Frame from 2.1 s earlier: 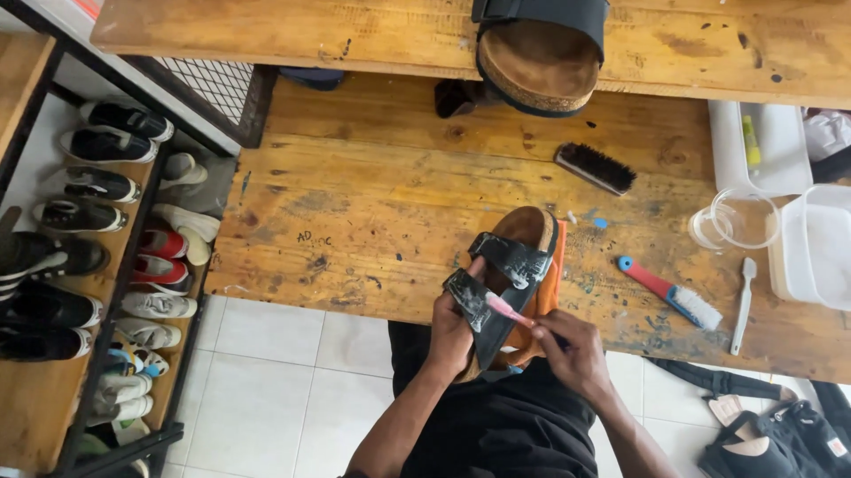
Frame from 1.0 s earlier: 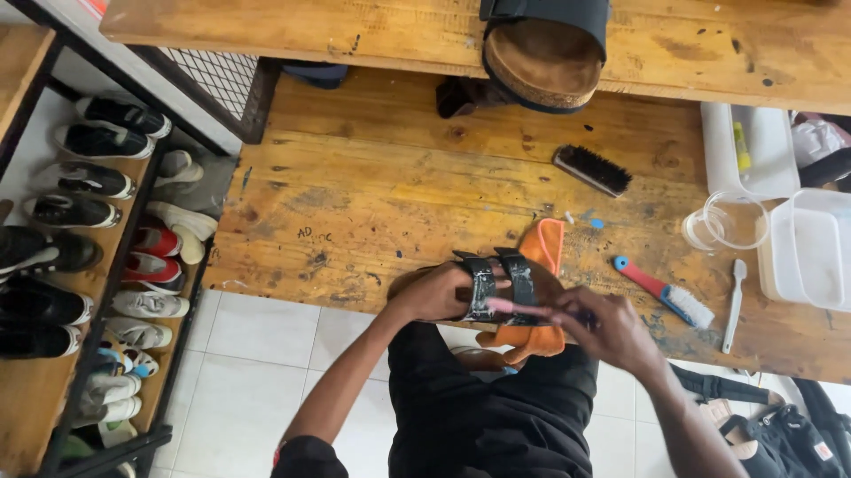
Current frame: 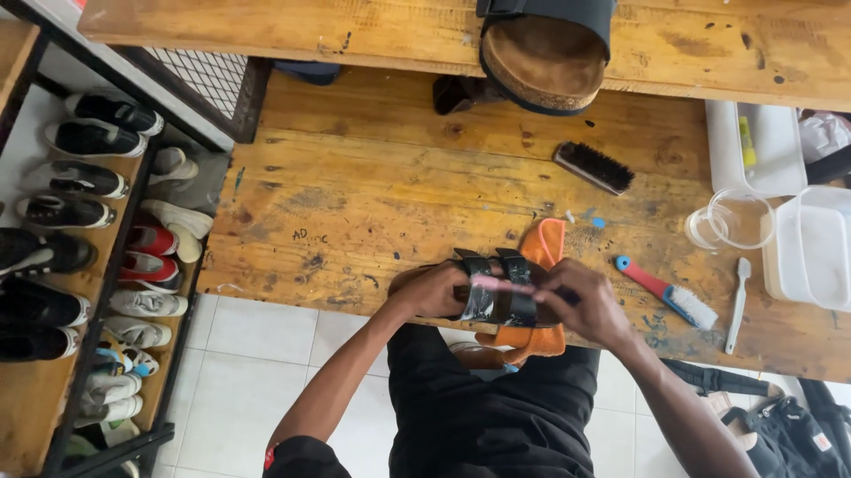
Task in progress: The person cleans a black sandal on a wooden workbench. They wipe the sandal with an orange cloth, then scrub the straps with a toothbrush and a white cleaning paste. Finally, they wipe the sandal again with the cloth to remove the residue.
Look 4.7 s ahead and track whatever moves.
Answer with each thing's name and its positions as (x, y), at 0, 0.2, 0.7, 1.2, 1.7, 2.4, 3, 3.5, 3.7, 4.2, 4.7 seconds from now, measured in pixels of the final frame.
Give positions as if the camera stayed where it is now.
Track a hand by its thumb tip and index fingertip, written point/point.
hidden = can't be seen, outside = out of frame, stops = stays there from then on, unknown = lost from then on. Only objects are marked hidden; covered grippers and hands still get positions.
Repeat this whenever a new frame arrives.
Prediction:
black two-strap sandal: (484, 293) (483, 293) (482, 294) (482, 294) (482, 293) (481, 294) (480, 292) (480, 294) (482, 295) (480, 295) (513, 283)
pink toothbrush: (516, 288) (517, 281) (518, 296) (525, 287) (514, 319) (506, 317) (527, 286) (516, 311) (510, 320) (514, 279) (523, 324)
left hand: (481, 306)/(506, 288) (484, 308)/(497, 295) (482, 307)/(492, 291) (480, 315)/(498, 292) (480, 313)/(500, 288) (485, 318)/(501, 291) (478, 314)/(482, 300) (482, 313)/(498, 293) (482, 312)/(502, 289) (486, 312)/(503, 287) (508, 298)/(511, 255)
right hand: (530, 309)/(537, 302) (535, 302)/(541, 298) (538, 295)/(546, 293) (542, 305)/(550, 301) (535, 313)/(543, 307) (527, 319)/(535, 309) (541, 300)/(549, 298) (536, 308)/(543, 305) (532, 316)/(540, 309) (534, 295)/(541, 291) (535, 337)/(540, 334)

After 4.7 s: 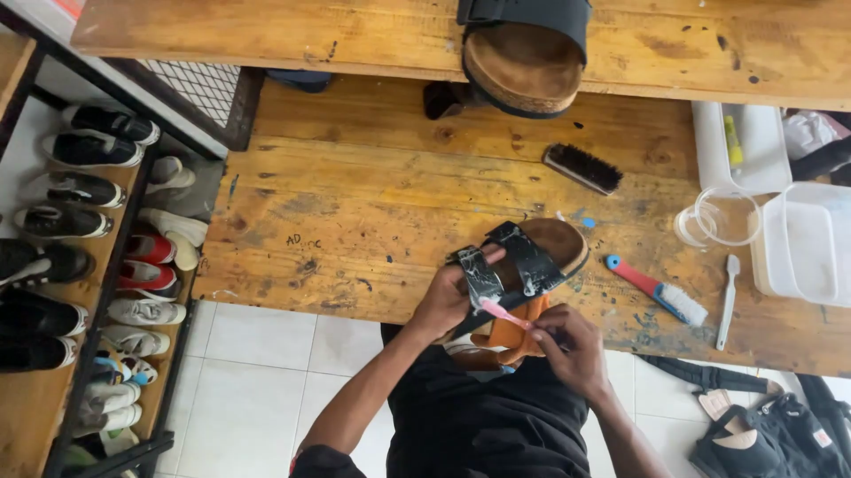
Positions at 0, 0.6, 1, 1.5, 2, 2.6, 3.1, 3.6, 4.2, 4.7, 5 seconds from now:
black two-strap sandal: (505, 279) (520, 292) (523, 295) (504, 288) (477, 291) (478, 292) stops
pink toothbrush: (516, 320) (514, 342) (515, 341) (531, 314) (544, 319) (513, 297) (509, 314) (508, 312) (510, 324) (512, 300) (503, 311)
left hand: (501, 294)/(503, 251) (505, 303)/(506, 262) (509, 311)/(508, 264) (504, 320)/(504, 278) (487, 323)/(505, 297) (499, 336)/(470, 331) (494, 332)/(499, 318) (499, 341)/(470, 337) (494, 339)/(466, 334) stops
right hand: (529, 332)/(533, 329) (527, 342)/(529, 341) (537, 339)/(536, 341) (541, 342)/(543, 341) (567, 334)/(571, 330) (531, 317)/(534, 312) (529, 323)/(535, 318) (531, 321)/(536, 318) (534, 323)/(537, 323) (531, 320)/(535, 318) (526, 313)/(532, 313)

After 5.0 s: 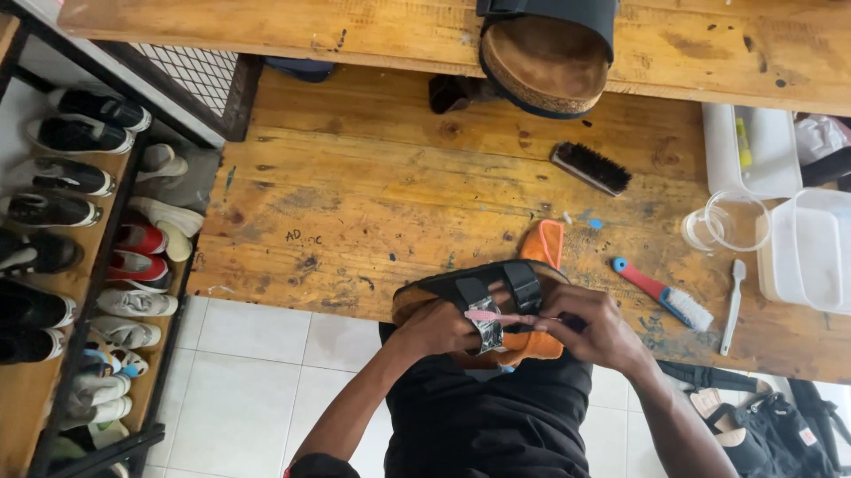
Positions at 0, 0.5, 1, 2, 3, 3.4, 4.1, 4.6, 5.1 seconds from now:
pink toothbrush: (511, 317) (527, 306) (519, 326) (530, 322) (568, 287) (564, 299) (566, 287) stops
left hand: (502, 340)/(468, 333) (506, 344)/(473, 337) (494, 339)/(464, 335) (490, 335)/(501, 321) (501, 320)/(515, 305) (500, 318)/(502, 315) (502, 317)/(510, 311) (494, 320)/(516, 309) (503, 328)/(521, 302)
right hand: (534, 321)/(540, 320) (545, 326)/(549, 325) (544, 325)/(548, 324) (555, 336)/(558, 341) (586, 299)/(590, 297) (578, 300)/(581, 298) stops

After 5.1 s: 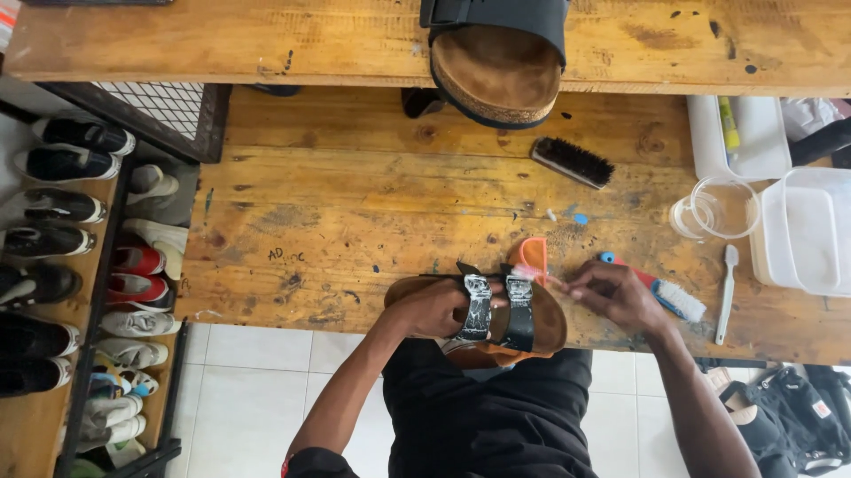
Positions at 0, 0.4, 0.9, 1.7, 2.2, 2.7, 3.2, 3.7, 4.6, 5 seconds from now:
pink toothbrush: (552, 280) (555, 288) (560, 300) (550, 301) (553, 288) (550, 294) (551, 293) (551, 293) (553, 308) (551, 308)
left hand: (485, 334)/(503, 305) (486, 333)/(502, 305) (488, 335)/(502, 307) (477, 328)/(477, 317) (469, 324)/(460, 324) (472, 323)/(465, 325) (468, 321)/(456, 321) stops

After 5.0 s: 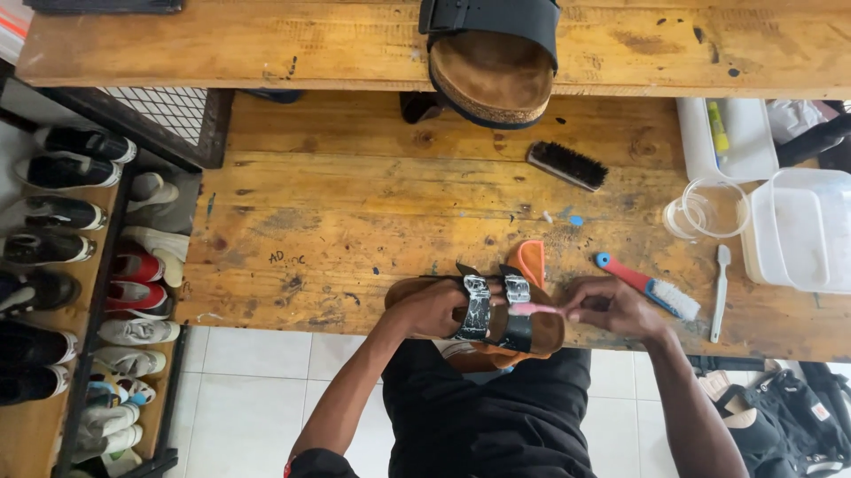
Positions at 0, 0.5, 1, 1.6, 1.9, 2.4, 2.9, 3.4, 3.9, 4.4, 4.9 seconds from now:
pink toothbrush: (551, 309) (554, 285) (545, 289) (514, 319) (511, 290) (509, 302) (514, 314) (520, 302) (512, 336) (512, 306) (519, 291)
left hand: (470, 320)/(456, 321) (469, 324)/(461, 327) (483, 328)/(479, 319) (477, 347)/(452, 342) (484, 347)/(456, 343) (477, 348)/(448, 346) (479, 347)/(453, 344) (482, 347)/(453, 342) (483, 345)/(456, 341) stops
right hand: (565, 312)/(564, 307) (565, 312)/(564, 308) (561, 309)/(561, 302) (531, 317)/(535, 310) (531, 314)/(535, 310) (528, 319)/(534, 315) (535, 317)/(541, 311) (537, 325)/(542, 319) (532, 324)/(538, 320) (531, 314)/(535, 308) (537, 314)/(542, 309)

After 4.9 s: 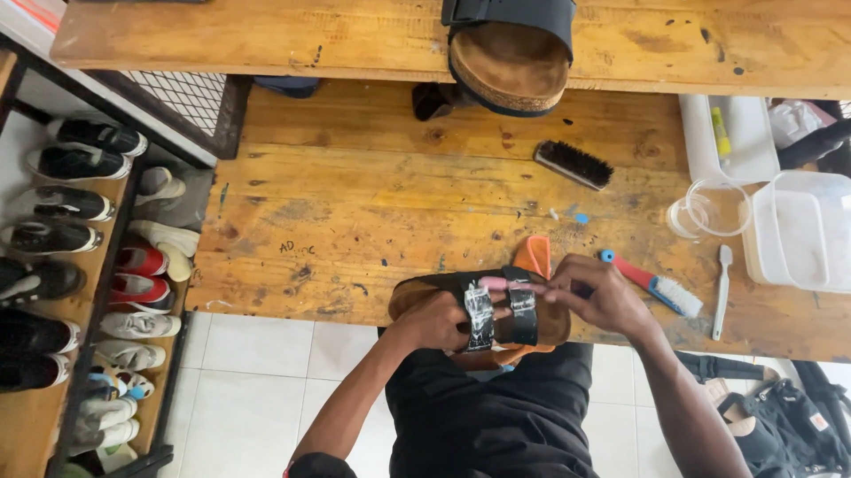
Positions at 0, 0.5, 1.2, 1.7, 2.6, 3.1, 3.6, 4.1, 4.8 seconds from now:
black two-strap sandal: (480, 307) (477, 297) (476, 284) stops
pink toothbrush: (524, 285) (532, 291) (529, 309) (525, 328) (531, 327) (524, 324) (521, 323) (521, 326) (498, 307)
left hand: (492, 338)/(462, 338) (486, 335)/(464, 334) (495, 299)/(503, 274) stops
right hand: (541, 309)/(546, 304) (554, 311)/(555, 304) (548, 327)/(544, 319) (543, 332)/(535, 326) (545, 342)/(544, 333) (537, 340)/(535, 331) (535, 339)/(533, 331) (533, 343)/(531, 335) (511, 324)/(510, 315)

